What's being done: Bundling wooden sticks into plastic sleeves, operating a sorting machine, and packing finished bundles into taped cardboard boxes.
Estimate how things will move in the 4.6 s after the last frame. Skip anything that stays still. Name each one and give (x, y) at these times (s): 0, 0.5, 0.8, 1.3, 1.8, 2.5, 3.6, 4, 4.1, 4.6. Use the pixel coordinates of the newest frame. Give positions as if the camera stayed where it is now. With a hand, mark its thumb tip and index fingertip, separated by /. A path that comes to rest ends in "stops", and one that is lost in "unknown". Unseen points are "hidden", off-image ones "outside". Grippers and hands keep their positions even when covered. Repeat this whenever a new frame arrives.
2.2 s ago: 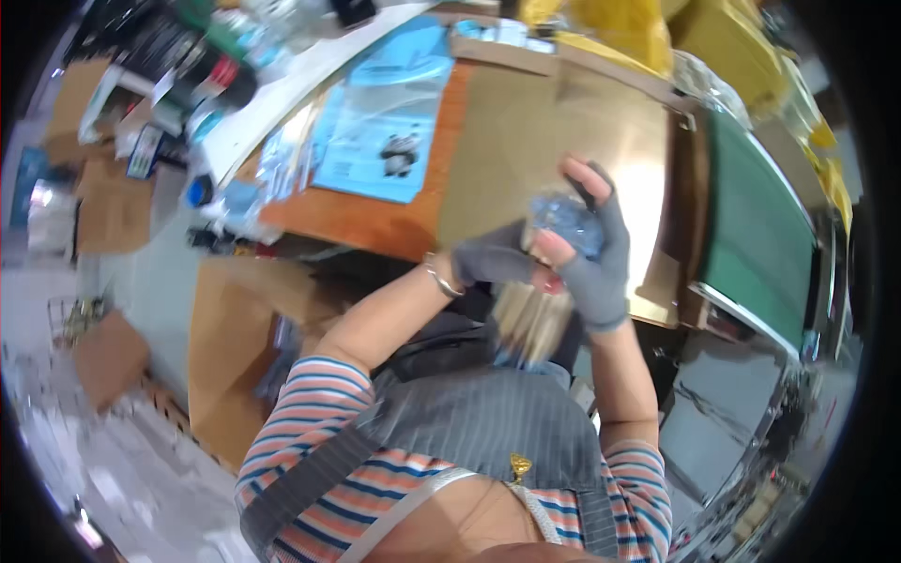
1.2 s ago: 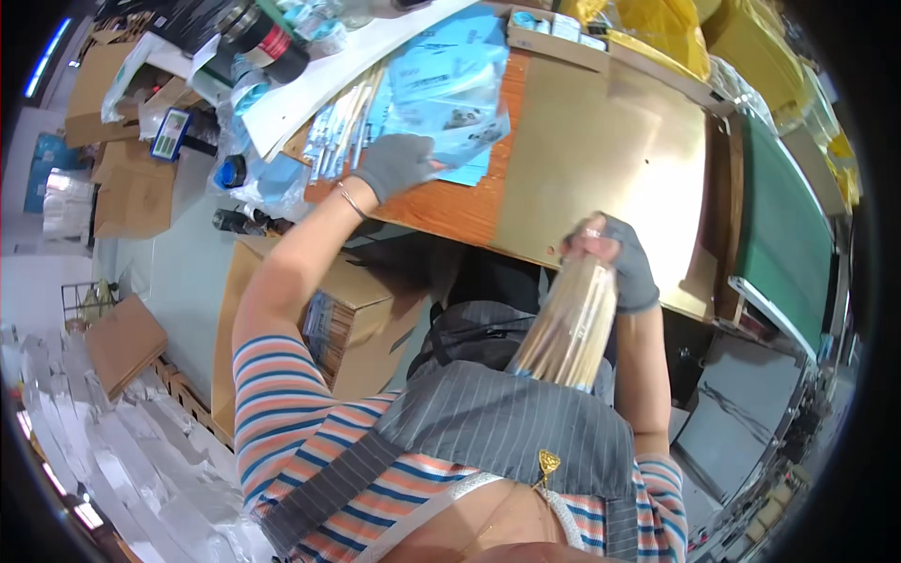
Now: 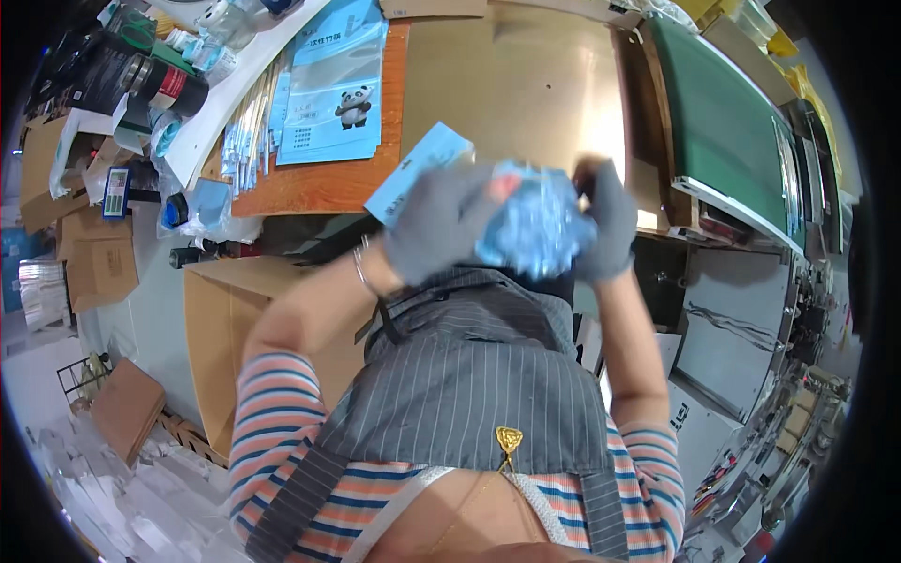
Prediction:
bundle of wrapped wooden chopsticks: (535, 225) (454, 227) (235, 264) (288, 347) hidden hidden hidden hidden hidden hidden
blue panda-print plastic bag: (472, 197) (421, 229) (200, 371) (266, 370) hidden hidden hidden hidden hidden hidden
left hand: (511, 199)/(496, 200) (388, 133)/(438, 164) (267, 277)/(282, 245) (283, 350)/(292, 344) (253, 286)/(261, 286) (469, 112)/(451, 85) (474, 112)/(457, 86) stops
right hand: (555, 192)/(570, 188) (503, 104)/(484, 112) (294, 391)/(263, 375) (378, 232)/(364, 194) (497, 202)/(507, 177) (480, 227)/(496, 181) unknown

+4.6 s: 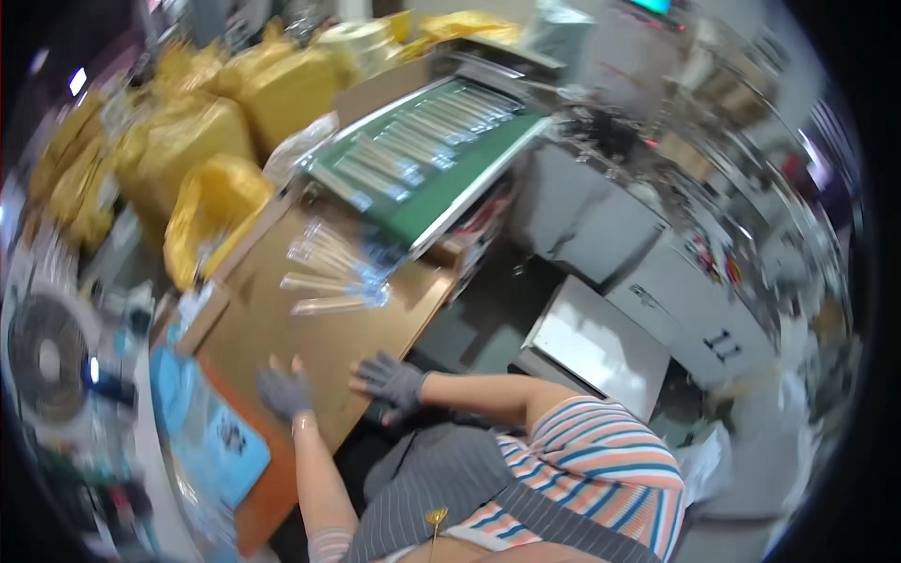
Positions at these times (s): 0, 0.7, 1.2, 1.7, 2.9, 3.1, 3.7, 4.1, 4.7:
bundle of wrapped wooden chopsticks: (335, 270) (340, 272) (307, 303) stops
left hand: (295, 362)/(269, 358) (332, 340)/(313, 328) (283, 330)/(269, 326) (281, 330)/(266, 327) (285, 340)/(267, 342) (285, 340)/(267, 342) (290, 339)/(272, 340) (295, 341)/(273, 341) (307, 329)/(280, 327)
right hand: (387, 424)/(353, 380) (332, 252)/(346, 239) (375, 312)/(379, 295) (373, 326)/(379, 303) stops

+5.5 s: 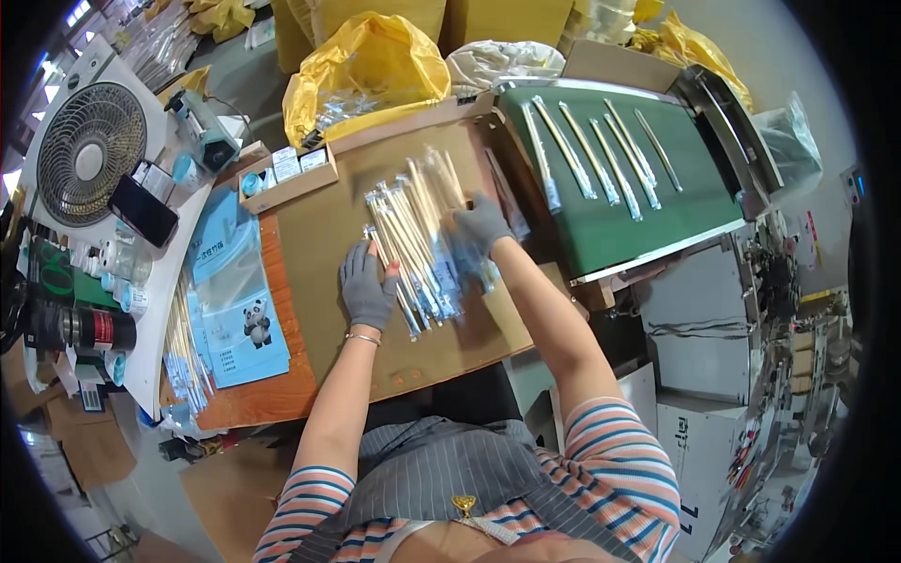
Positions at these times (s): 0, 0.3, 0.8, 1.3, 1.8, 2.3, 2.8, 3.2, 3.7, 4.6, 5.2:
bundle of wrapped wooden chopsticks: (422, 246) (428, 241) (426, 238) (398, 269) (384, 315) (411, 463) (416, 457) (412, 458) (416, 424) (363, 372) (282, 500)
blue panda-print plastic bag: (237, 291) (237, 291) (237, 291) (237, 291) (237, 291) (237, 291) (243, 288) (243, 291) (298, 325) (380, 317) (331, 438)
left hand: (394, 265)/(372, 244) (395, 267)/(365, 244) (394, 263)/(364, 242) (390, 237)/(398, 238) (407, 340)/(388, 286) (337, 390)/(341, 378) (242, 354)/(241, 348) (229, 324)/(227, 318) (373, 382)/(365, 357) (303, 349)/(296, 337) (283, 455)/(307, 456)
right hand: (456, 208)/(466, 199) (576, 130)/(603, 120) (478, 185)/(509, 151) (393, 237)/(389, 237) (371, 357)/(365, 274) (387, 394)/(389, 398) (399, 383)/(401, 386) (396, 384)/(390, 383) (387, 356)/(376, 353) (440, 292)/(430, 284) (330, 526)/(306, 525)

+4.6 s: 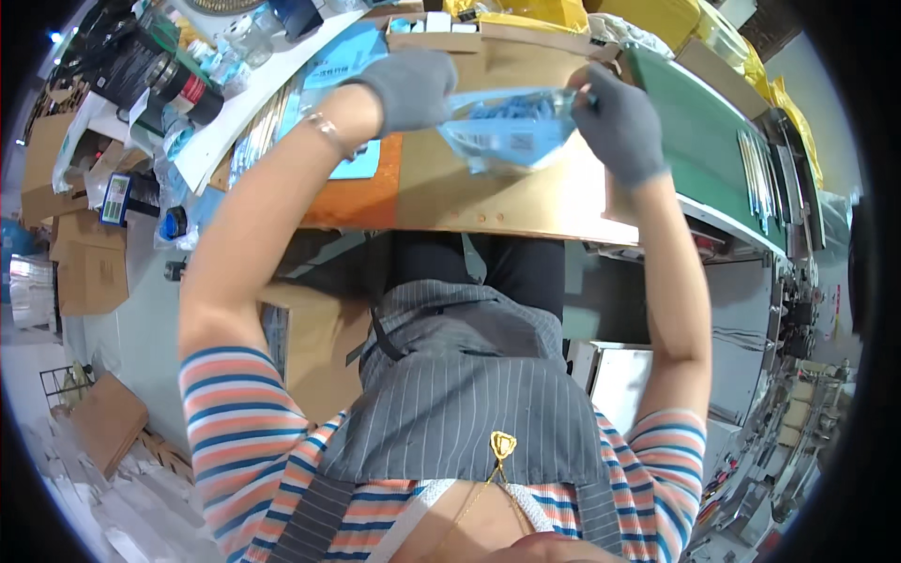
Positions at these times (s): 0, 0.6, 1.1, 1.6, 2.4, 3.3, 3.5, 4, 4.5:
bundle of wrapped wooden chopsticks: (514, 120) (397, 187) (253, 386) hidden hidden hidden hidden hidden hidden
blue panda-print plastic bag: (507, 131) (417, 206) (247, 399) hidden hidden hidden hidden hidden hidden
left hand: (461, 94)/(451, 92) (374, 194)/(404, 197) (251, 406)/(256, 402) (231, 296)/(232, 284) (468, 143)/(450, 118) (470, 141)/(453, 118) stops
right hand: (589, 91)/(584, 83) (395, 275)/(367, 264) (391, 197)/(367, 164) (474, 213)/(483, 186) (506, 214)/(523, 185) (508, 211)/(524, 185) stops

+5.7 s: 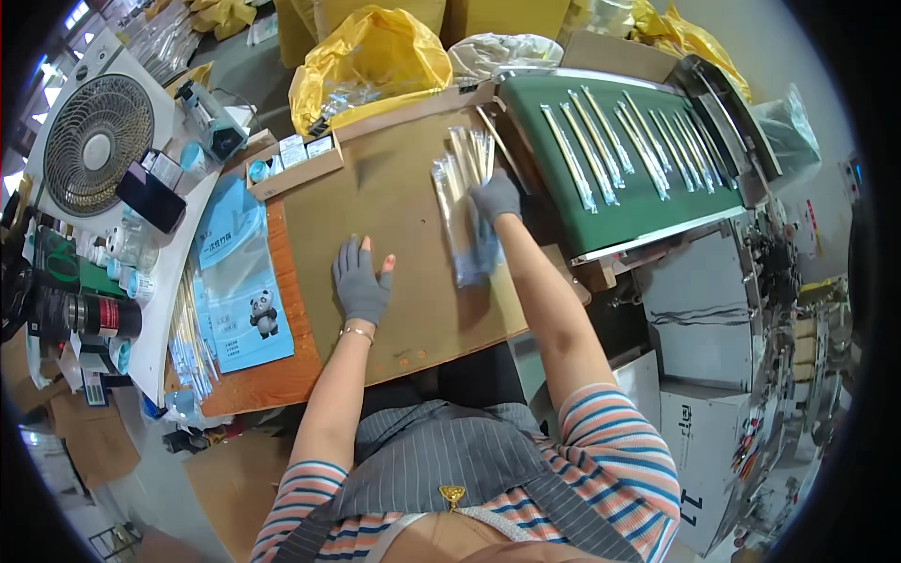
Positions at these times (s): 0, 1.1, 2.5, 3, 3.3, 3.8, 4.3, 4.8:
bundle of wrapped wooden chopsticks: (467, 208) (413, 219) (413, 219) (413, 219) (413, 219) (413, 219) (429, 215) (414, 234)
left hand: (389, 259)/(365, 241) (380, 234)/(357, 215) (379, 238)/(356, 217) (381, 241)/(361, 221) (380, 243)/(359, 219) (381, 254)/(359, 229) (398, 251)/(374, 228) (405, 208)/(409, 212)
right hand: (474, 185)/(489, 179) (471, 292)/(491, 268) (470, 295)/(489, 271) (473, 298)/(492, 272) (473, 300)/(492, 275) (623, 143)/(647, 136) (472, 179)/(501, 145) (409, 215)/(407, 218)

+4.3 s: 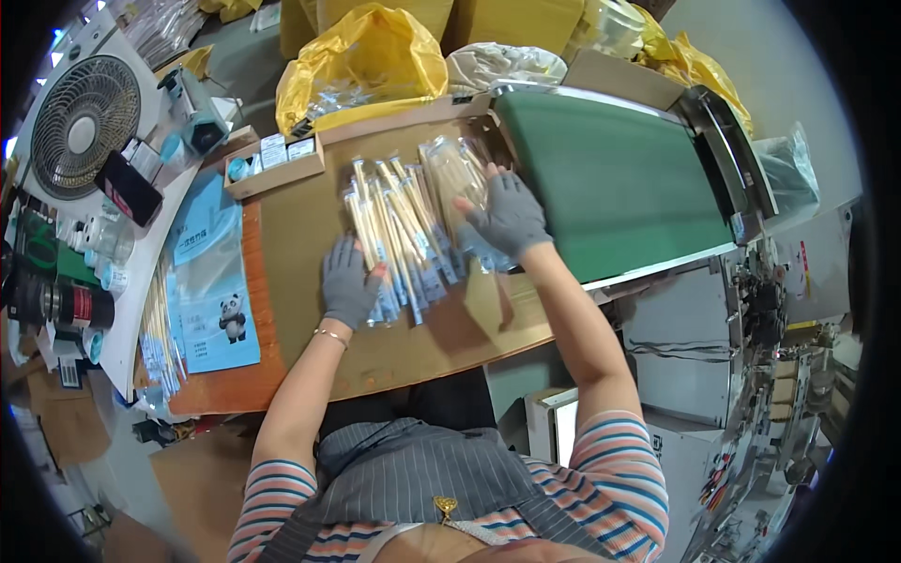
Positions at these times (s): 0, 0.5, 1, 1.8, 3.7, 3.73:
bundle of wrapped wooden chopsticks: (415, 232) (397, 252) (360, 299) (376, 449) (323, 369) (318, 374)
blue panda-print plastic bag: (214, 279) (214, 279) (214, 279) (220, 272) (341, 355) (339, 355)
left hand: (379, 266)/(357, 239) (390, 224)/(395, 227) (378, 339)/(362, 257) (220, 341)/(220, 333) (278, 350)/(262, 342) (272, 348)/(256, 339)
right hand: (464, 200)/(499, 166) (394, 232)/(392, 233) (351, 342)/(361, 236) (363, 374)/(363, 378) (385, 336)/(384, 324) (382, 334)/(377, 325)

